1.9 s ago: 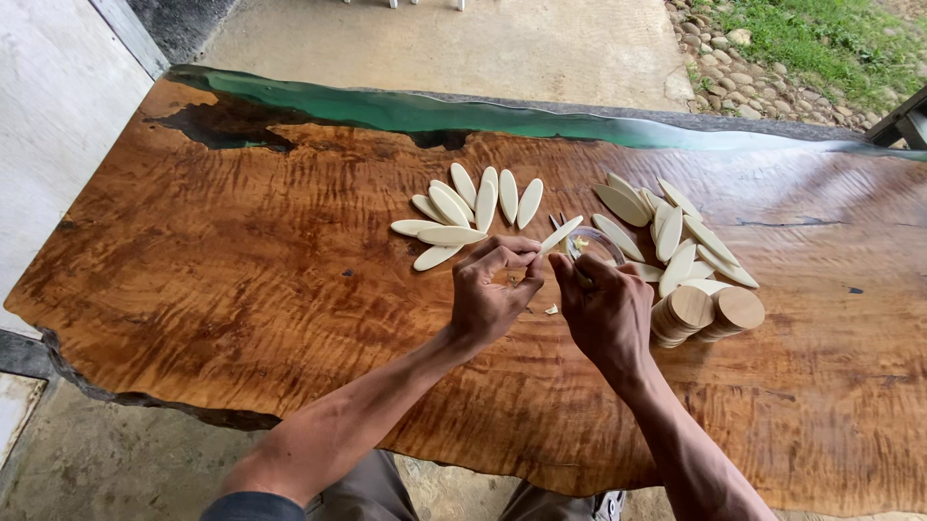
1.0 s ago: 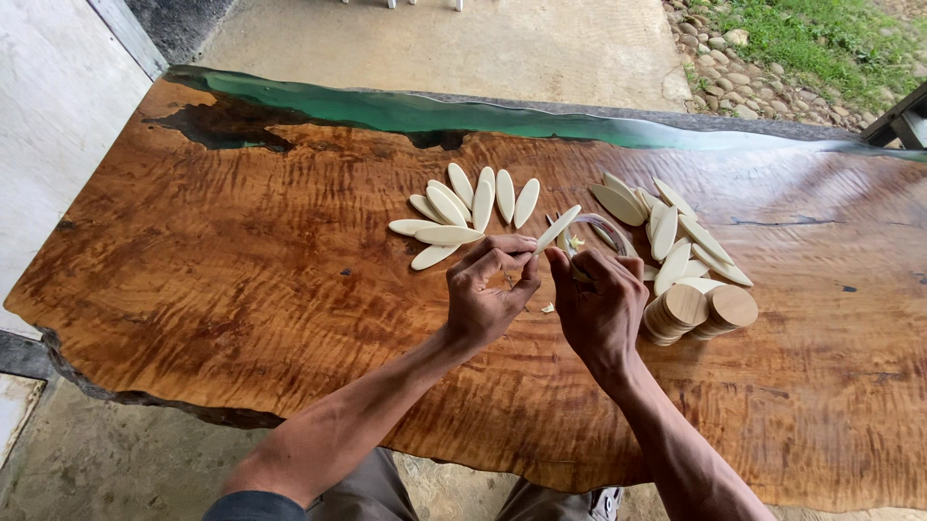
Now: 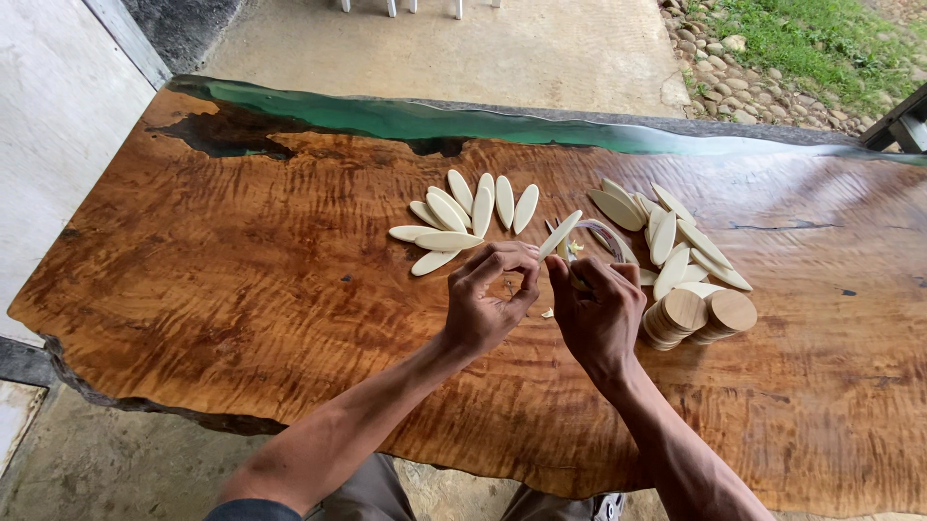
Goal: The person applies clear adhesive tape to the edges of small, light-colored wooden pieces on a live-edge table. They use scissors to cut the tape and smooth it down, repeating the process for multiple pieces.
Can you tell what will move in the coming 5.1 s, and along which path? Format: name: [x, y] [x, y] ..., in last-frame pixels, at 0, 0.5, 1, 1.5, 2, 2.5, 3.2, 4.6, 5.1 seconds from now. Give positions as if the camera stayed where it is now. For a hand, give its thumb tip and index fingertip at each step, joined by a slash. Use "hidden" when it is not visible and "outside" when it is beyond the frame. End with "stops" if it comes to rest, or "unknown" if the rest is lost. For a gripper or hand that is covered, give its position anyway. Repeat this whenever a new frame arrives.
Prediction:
left hand: [538, 266]/[538, 266] [538, 270]/[547, 241] [544, 268]/[541, 247] [523, 255]/[529, 247] [527, 258]/[534, 249] [529, 256]/[534, 249] [530, 258]/[535, 248] [533, 272]/[535, 253] [535, 264]/[544, 245]
right hand: [549, 257]/[574, 297] [546, 259]/[572, 290] [542, 262]/[563, 289] [536, 266]/[553, 292] [544, 256]/[572, 287] [550, 254]/[573, 283] [544, 251]/[570, 284] [539, 256]/[561, 282] [534, 259]/[557, 285]

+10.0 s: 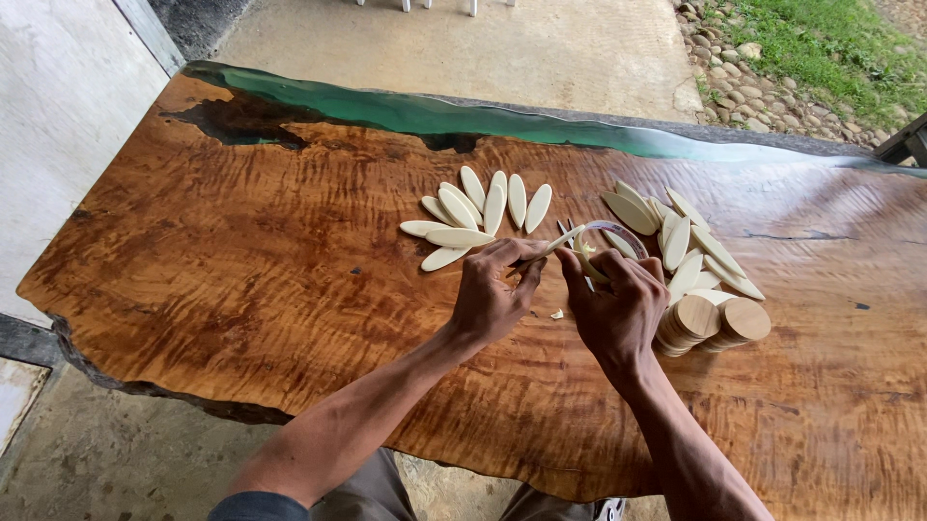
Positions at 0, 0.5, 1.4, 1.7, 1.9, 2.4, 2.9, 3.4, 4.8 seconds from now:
roll of clear tape: [610, 252] [609, 252] [607, 257] [605, 255] [599, 260] [577, 273] [593, 250] [609, 247] [610, 242]
left hand: [546, 257]/[550, 250] [545, 255]/[549, 253] [548, 266]/[550, 256] [544, 262]/[545, 259] [547, 260]/[546, 260] [527, 261]/[533, 251] [538, 256]/[553, 236] [546, 261]/[550, 248] [552, 264]/[558, 249]
right hand: [559, 249]/[588, 281] [560, 250]/[591, 282] [551, 261]/[584, 285] [551, 259]/[581, 282] [554, 255]/[586, 284] [538, 272]/[556, 283] [552, 266]/[573, 294] [560, 257]/[585, 288] [573, 255]/[589, 287]

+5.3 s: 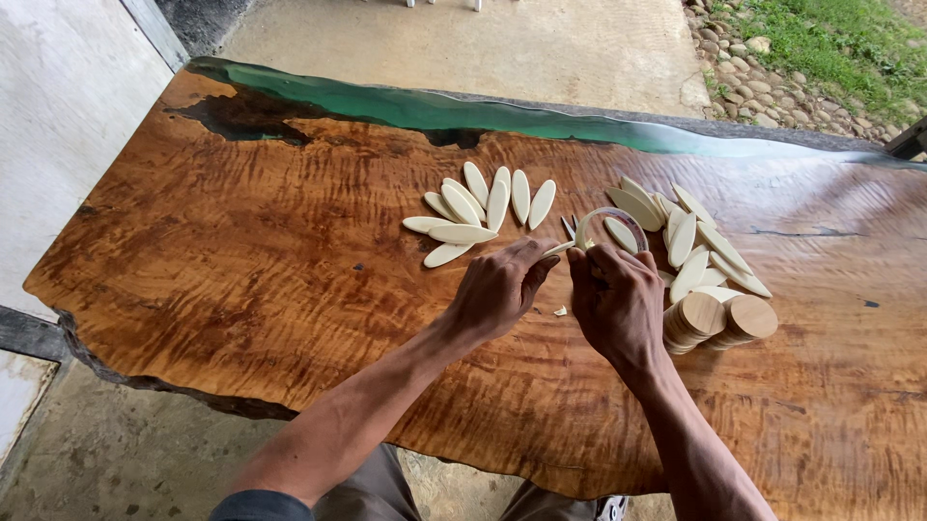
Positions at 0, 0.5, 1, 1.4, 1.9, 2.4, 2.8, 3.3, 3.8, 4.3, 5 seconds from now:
roll of clear tape: [613, 239] [611, 240] [610, 242] [610, 243] [606, 246] [605, 247] [608, 246] [601, 252] [593, 253] [587, 258] [578, 255]
left hand: [556, 260]/[563, 244] [559, 258]/[560, 247] [555, 259]/[556, 248] [552, 259]/[553, 249] [555, 258]/[548, 258] [545, 256]/[555, 256] [554, 261]/[564, 250] [550, 259]/[557, 255] [552, 259]/[547, 262] stops
right hand: [575, 252]/[592, 283] [573, 249]/[587, 284] [569, 250]/[588, 288] [570, 251]/[592, 291] [565, 254]/[589, 295] [564, 255]/[588, 293] [566, 254]/[590, 292] [558, 263]/[581, 292] [558, 262]/[575, 296] [561, 261]/[572, 298] [563, 265]/[558, 288]

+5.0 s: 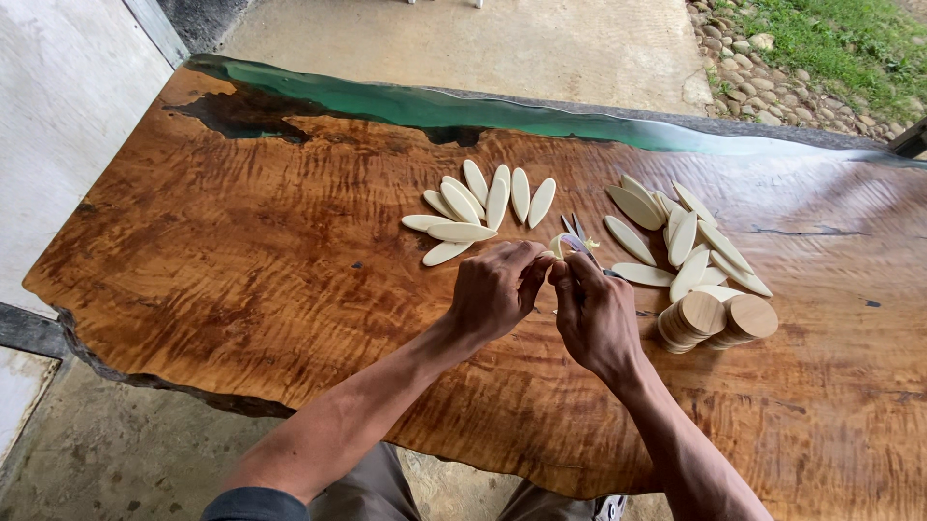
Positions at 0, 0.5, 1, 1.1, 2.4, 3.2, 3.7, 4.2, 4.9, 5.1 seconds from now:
left hand: [553, 260]/[545, 258] [551, 261]/[543, 267] [543, 244]/[551, 254] [543, 243]/[547, 249] [540, 257]/[542, 255] stops
right hand: [561, 265]/[556, 287] [556, 263]/[552, 289] [557, 262]/[560, 292] [557, 261]/[561, 289] [550, 261]/[571, 292] [541, 262]/[559, 293] [537, 267]/[553, 289] [544, 264]/[566, 298] stops

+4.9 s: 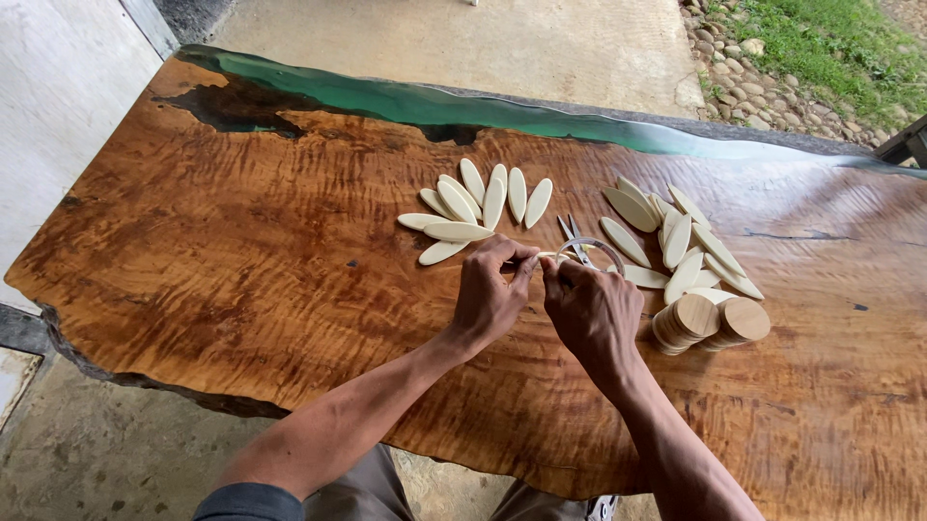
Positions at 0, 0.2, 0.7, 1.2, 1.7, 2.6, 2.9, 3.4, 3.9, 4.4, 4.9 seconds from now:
light oval wooden piece: [547, 255] [548, 253] [550, 248] [555, 242] [555, 241] [559, 241] [560, 240] [561, 239] [562, 240] [565, 237] [556, 231]
roll of clear tape: [589, 262] [590, 262] [592, 258] [597, 259] [602, 259] [604, 258] [605, 257] [606, 258] [609, 254] [607, 255] [602, 243]
right hand: [546, 260]/[568, 300] [542, 261]/[571, 302] [543, 263]/[569, 294] [542, 264]/[574, 301] [549, 249]/[591, 297] [551, 247]/[597, 297] [553, 246]/[599, 299] [554, 248]/[597, 298] [551, 256]/[595, 294] [542, 260]/[580, 288] [555, 251]/[576, 287]

